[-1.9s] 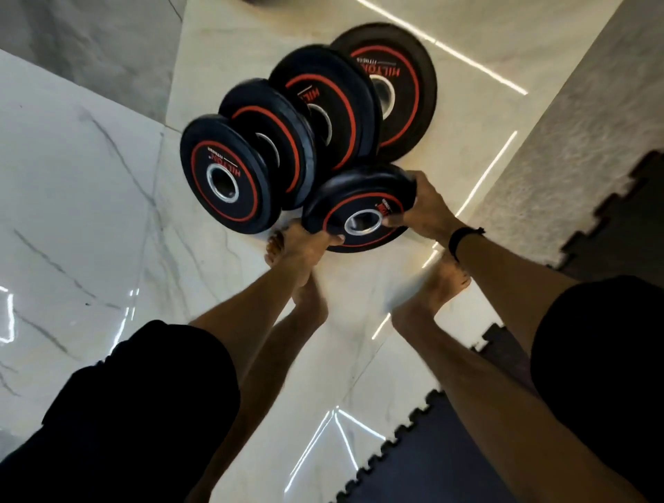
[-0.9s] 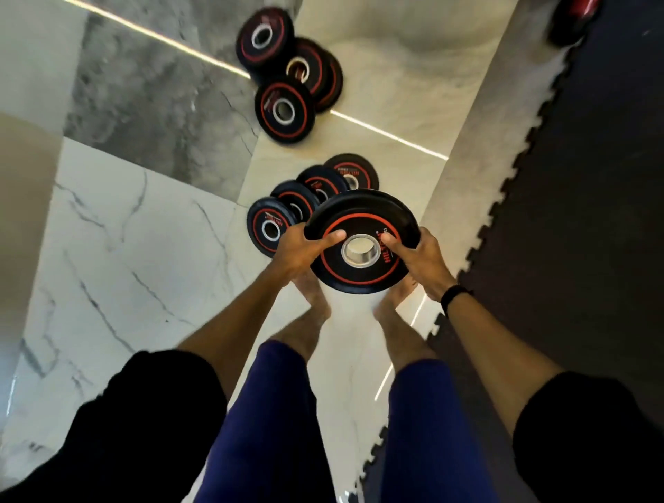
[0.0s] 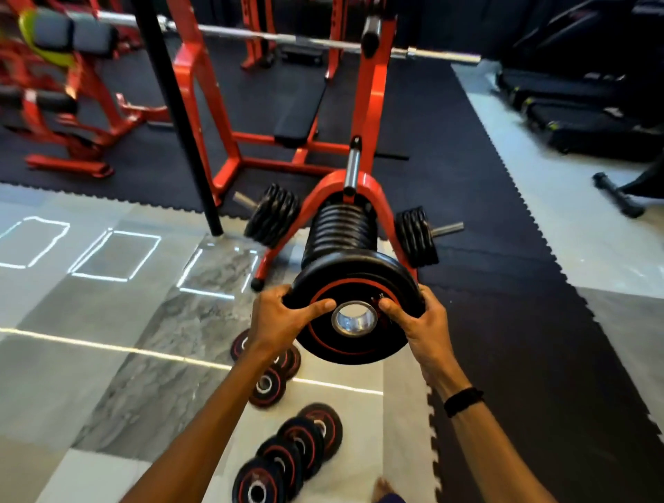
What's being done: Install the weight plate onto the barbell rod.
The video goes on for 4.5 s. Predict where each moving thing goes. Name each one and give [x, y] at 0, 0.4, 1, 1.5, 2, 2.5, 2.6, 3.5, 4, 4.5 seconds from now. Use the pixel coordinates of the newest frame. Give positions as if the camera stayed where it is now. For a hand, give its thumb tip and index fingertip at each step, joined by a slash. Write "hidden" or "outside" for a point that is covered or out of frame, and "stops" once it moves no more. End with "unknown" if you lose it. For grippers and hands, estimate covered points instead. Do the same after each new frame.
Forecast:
black weight plate with red ring: [355, 311] [372, 238] [370, 200] [348, 191] [349, 188] [350, 186] [351, 186] [355, 153] stops
left hand: [332, 303]/[313, 299] [357, 229]/[343, 229] [359, 192]/[346, 197] [339, 190]/[331, 186] [337, 187]/[331, 183] [338, 186]/[332, 179] [339, 187]/[332, 179] [346, 154]/[335, 151] [342, 158]/[331, 155] [339, 175]/[325, 171]
right hand: [383, 302]/[393, 285] [393, 231]/[401, 220] [384, 195]/[389, 192] [361, 184]/[369, 185] [360, 192]/[369, 182] [363, 191]/[371, 183] [362, 189]/[370, 181] [364, 154]/[377, 152] [364, 161]/[379, 157] [355, 169]/[367, 164]

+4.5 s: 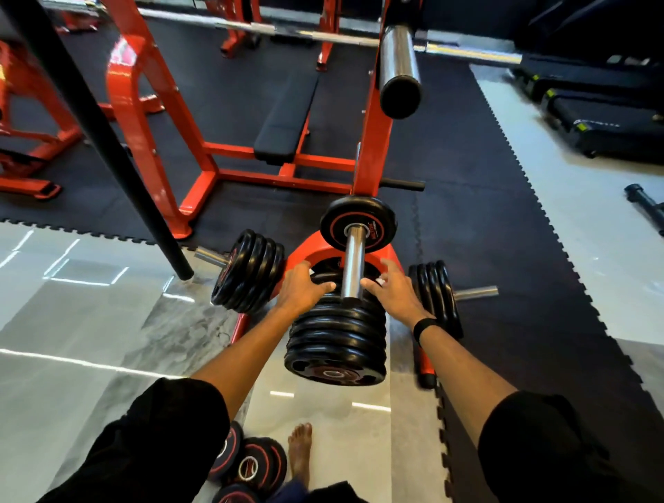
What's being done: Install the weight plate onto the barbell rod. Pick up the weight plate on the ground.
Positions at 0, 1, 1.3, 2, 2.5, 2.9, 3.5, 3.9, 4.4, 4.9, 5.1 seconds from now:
black weight plate with red ring: hidden outside outside outside outside outside outside outside outside [290, 416] [341, 353]
left hand: [335, 288]/[313, 272] outside outside outside outside outside outside outside outside [278, 407]/[267, 365] [324, 353]/[308, 324]
right hand: [361, 284]/[380, 262] outside outside outside outside outside outside outside outside [331, 416]/[353, 374] [367, 358]/[384, 329]

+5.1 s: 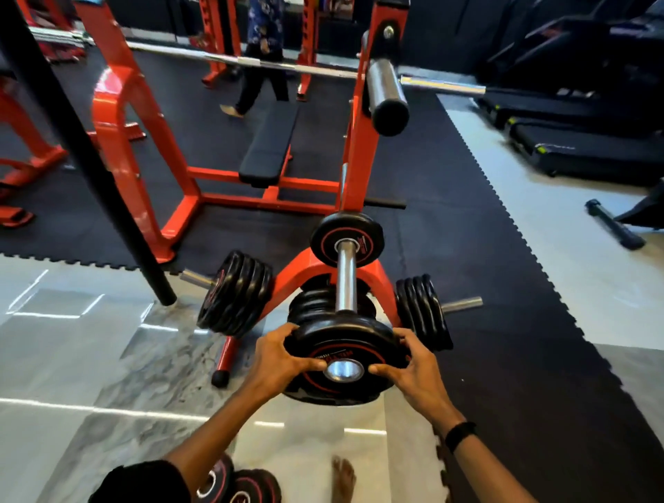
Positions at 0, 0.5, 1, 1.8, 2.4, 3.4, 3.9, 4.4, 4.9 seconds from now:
black weight plate with red ring: [344, 360] [349, 318] [347, 276] [348, 243] stops
left hand: [326, 364]/[307, 336] [336, 323]/[321, 300] [336, 285]/[326, 262] [341, 257]/[305, 212] [279, 404]/[264, 381] outside unknown
right hand: [369, 366]/[382, 336] [370, 323]/[382, 304] [365, 285]/[378, 266] [360, 254]/[392, 219] [327, 390]/[324, 391] outside outside outside outside

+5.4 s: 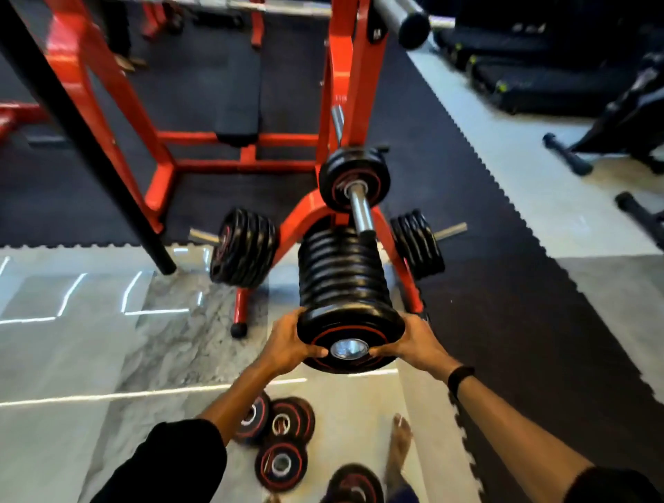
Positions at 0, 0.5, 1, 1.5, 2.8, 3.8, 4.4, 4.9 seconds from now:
black weight plate with red ring: [350, 339] [372, 246] [362, 212] [357, 192] stops
black weight plate with red ring: outside outside outside outside outside outside outside [372, 489]
left hand: [324, 357]/[314, 316] [357, 256]/[343, 234] [352, 222]/[334, 189] [350, 202]/[311, 167] [378, 485]/[357, 440] outside/[324, 495] outside [352, 489]/[337, 463]
right hand: [369, 353]/[373, 322] [390, 252]/[396, 234] [376, 211]/[392, 184] [370, 199]/[399, 160] [431, 465]/[428, 474] outside outside [390, 501]/[393, 474]

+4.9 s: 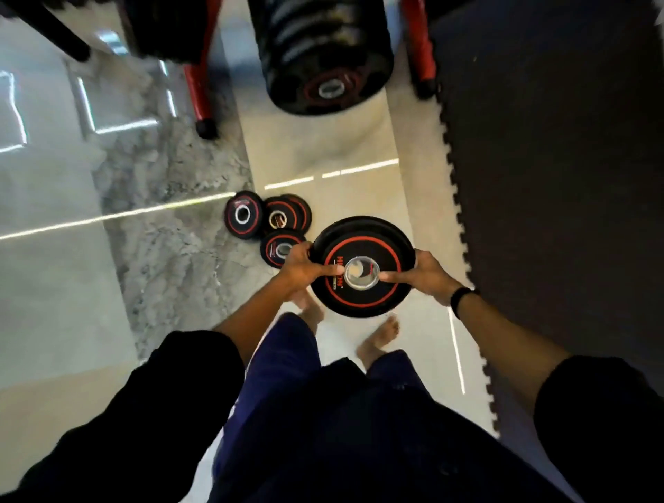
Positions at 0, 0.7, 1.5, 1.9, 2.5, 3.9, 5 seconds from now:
black weight plate with red ring: [361, 269] outside outside outside stops
black weight plate with red ring: hidden hidden hidden hidden hidden [355, 264] [367, 256]
left hand: [341, 270]/[325, 249] outside outside outside outside [349, 262]/[331, 256] [344, 262]/[334, 253]
right hand: [380, 276]/[384, 253] outside outside outside outside [359, 268]/[376, 262] [385, 255]/[400, 240]

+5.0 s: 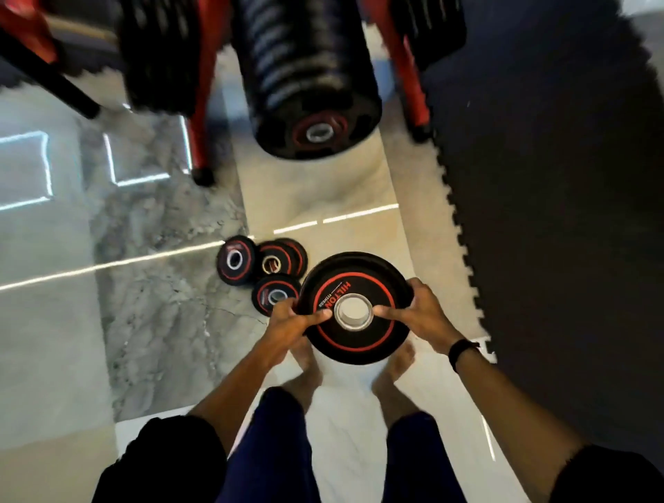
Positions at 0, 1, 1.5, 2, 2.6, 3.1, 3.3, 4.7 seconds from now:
black weight plate with red ring: [354, 309] outside outside outside outside outside outside hidden
black weight plate with red ring: [276, 296] [276, 296] [276, 296] [276, 296] [276, 296] [276, 296] [276, 296] [266, 283]
left hand: [327, 316]/[317, 304] [267, 7]/outside outside outside outside [180, 106]/[102, 92] [168, 165]/[114, 164] [254, 287]/[247, 284]
right hand: [373, 308]/[392, 290] outside outside outside outside [249, 79]/[274, 70] [216, 119]/[243, 114] [272, 274]/[279, 266]

